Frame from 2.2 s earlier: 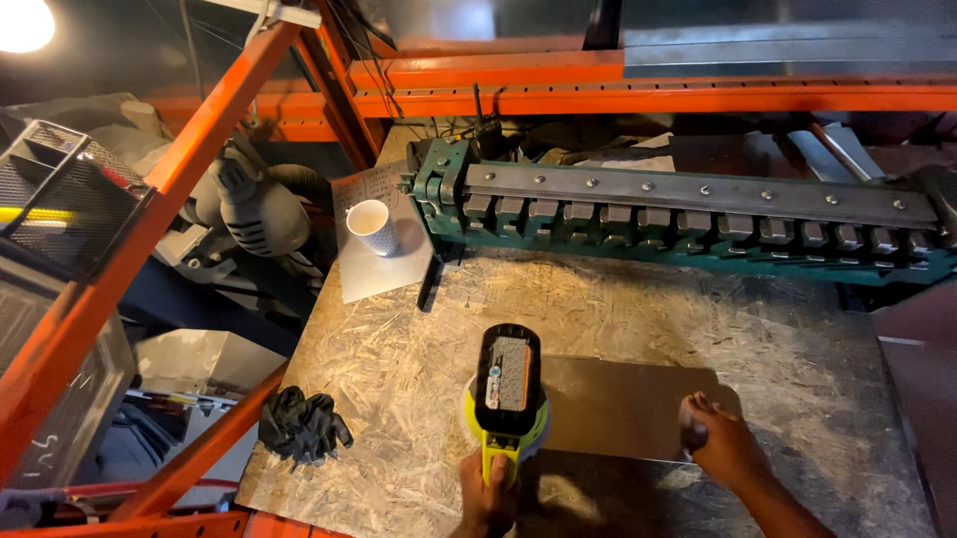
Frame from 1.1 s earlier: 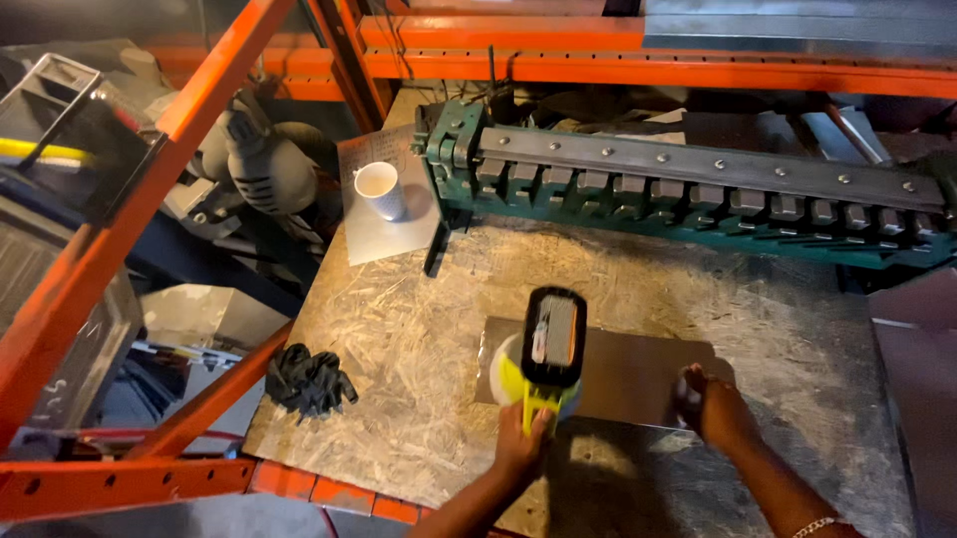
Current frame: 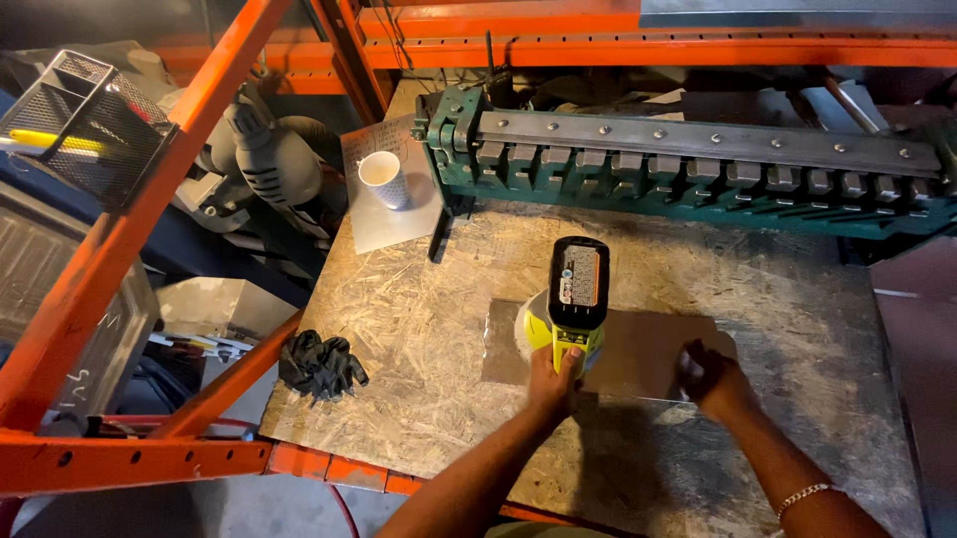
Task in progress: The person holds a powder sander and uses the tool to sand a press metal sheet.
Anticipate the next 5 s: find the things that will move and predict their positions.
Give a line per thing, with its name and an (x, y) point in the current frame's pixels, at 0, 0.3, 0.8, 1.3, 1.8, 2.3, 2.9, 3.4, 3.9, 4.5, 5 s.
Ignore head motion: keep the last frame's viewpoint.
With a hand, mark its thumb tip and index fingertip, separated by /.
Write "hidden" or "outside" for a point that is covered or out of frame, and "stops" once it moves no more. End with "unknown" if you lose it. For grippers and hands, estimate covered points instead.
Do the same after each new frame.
yellow-green and black cordless power sander: (568, 311) (583, 347) (594, 312) (606, 339) (610, 337) (592, 324) (584, 343) (600, 319) (638, 337) (632, 336) (600, 329)
left hand: (580, 344)/(575, 373) (585, 393)/(583, 414) (601, 352)/(604, 372) (611, 383)/(607, 405) (616, 380)/(606, 406) (580, 363)/(572, 381) (552, 379)/(554, 401) (593, 356)/(582, 376) (598, 354)/(602, 384) (524, 373)/(511, 329) (515, 365)/(512, 344)
right hand: (683, 379)/(684, 344) (688, 369)/(688, 365) (684, 383)/(688, 341) (685, 390)/(684, 345) (678, 384)/(680, 343) (679, 386)/(683, 345) (679, 387)/(684, 345) (684, 386)/(686, 342) (693, 387)/(685, 370) (633, 385)/(623, 399) (603, 372)/(608, 398)

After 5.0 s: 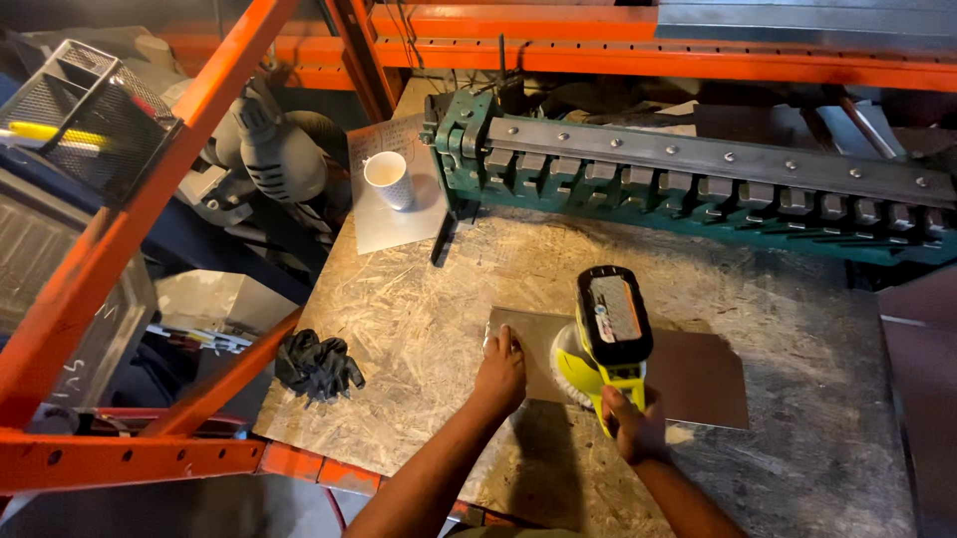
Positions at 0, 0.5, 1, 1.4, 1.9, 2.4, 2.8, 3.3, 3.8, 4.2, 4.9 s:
yellow-green and black cordless power sander: (606, 344) (604, 343) (684, 353) (605, 340) (661, 363) (687, 358) (702, 343) (716, 382) (712, 353) (699, 377) (703, 388)
right hand: (606, 387)/(611, 415) (616, 387)/(624, 404) (680, 391)/(678, 402) (601, 385)/(606, 415) (677, 406)/(694, 412) (688, 400)/(685, 422) (704, 378)/(697, 398) (720, 430)/(713, 455) (711, 388)/(702, 414) (697, 420)/(695, 440) (712, 438)/(723, 460)

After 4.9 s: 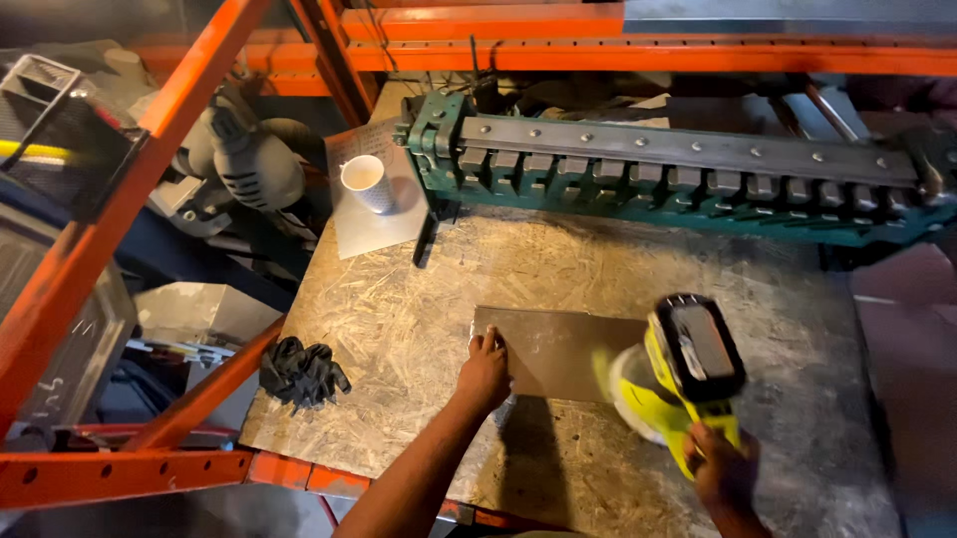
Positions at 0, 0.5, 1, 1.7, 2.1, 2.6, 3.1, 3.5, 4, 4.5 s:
yellow-green and black cordless power sander: (680, 375) (698, 339) (691, 331) (730, 366) (679, 363) (681, 333) (643, 327) (662, 360) (685, 328) (636, 338)
right hand: (691, 424)/(701, 445) (697, 375)/(691, 395) (693, 363)/(680, 388) (735, 411)/(730, 433) (680, 406)/(682, 415) (682, 361)/(679, 388) (656, 368)/(651, 387) (669, 406)/(670, 426) (683, 359)/(673, 384) (644, 376)/(642, 402)

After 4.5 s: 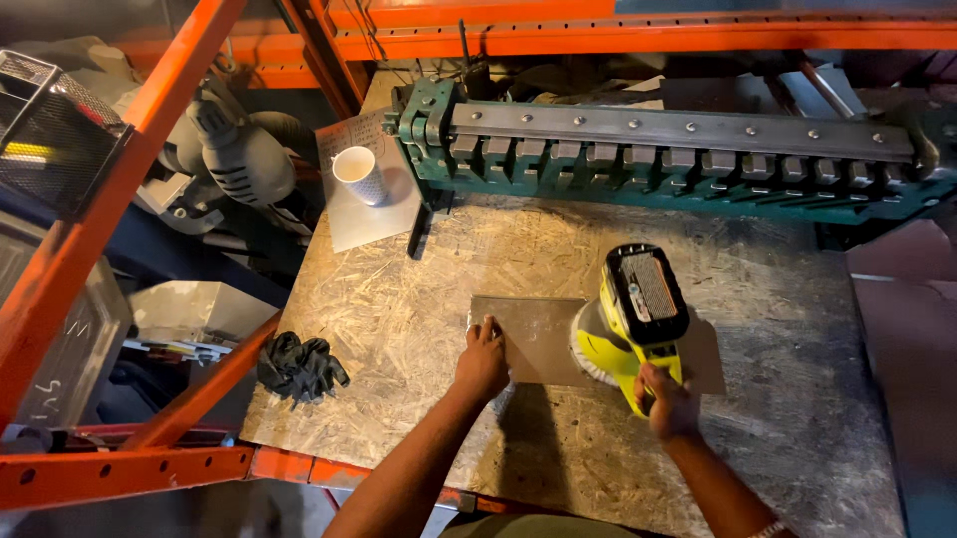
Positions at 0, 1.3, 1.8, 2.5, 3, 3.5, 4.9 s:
yellow-green and black cordless power sander: (634, 323) (643, 318) (650, 342) (673, 316) (596, 314) (602, 313) (532, 308)
left hand: (506, 372)/(499, 336) (507, 370)/(501, 335) (509, 370)/(501, 334) (510, 369)/(501, 337) (506, 372)/(500, 337) (507, 368)/(498, 325) (533, 351)/(529, 364)
right hand: (643, 359)/(641, 386) (639, 357)/(637, 387) (670, 389)/(670, 401) (665, 353)/(668, 370) (600, 354)/(605, 377) (621, 364)/(613, 340) (658, 377)/(682, 354)

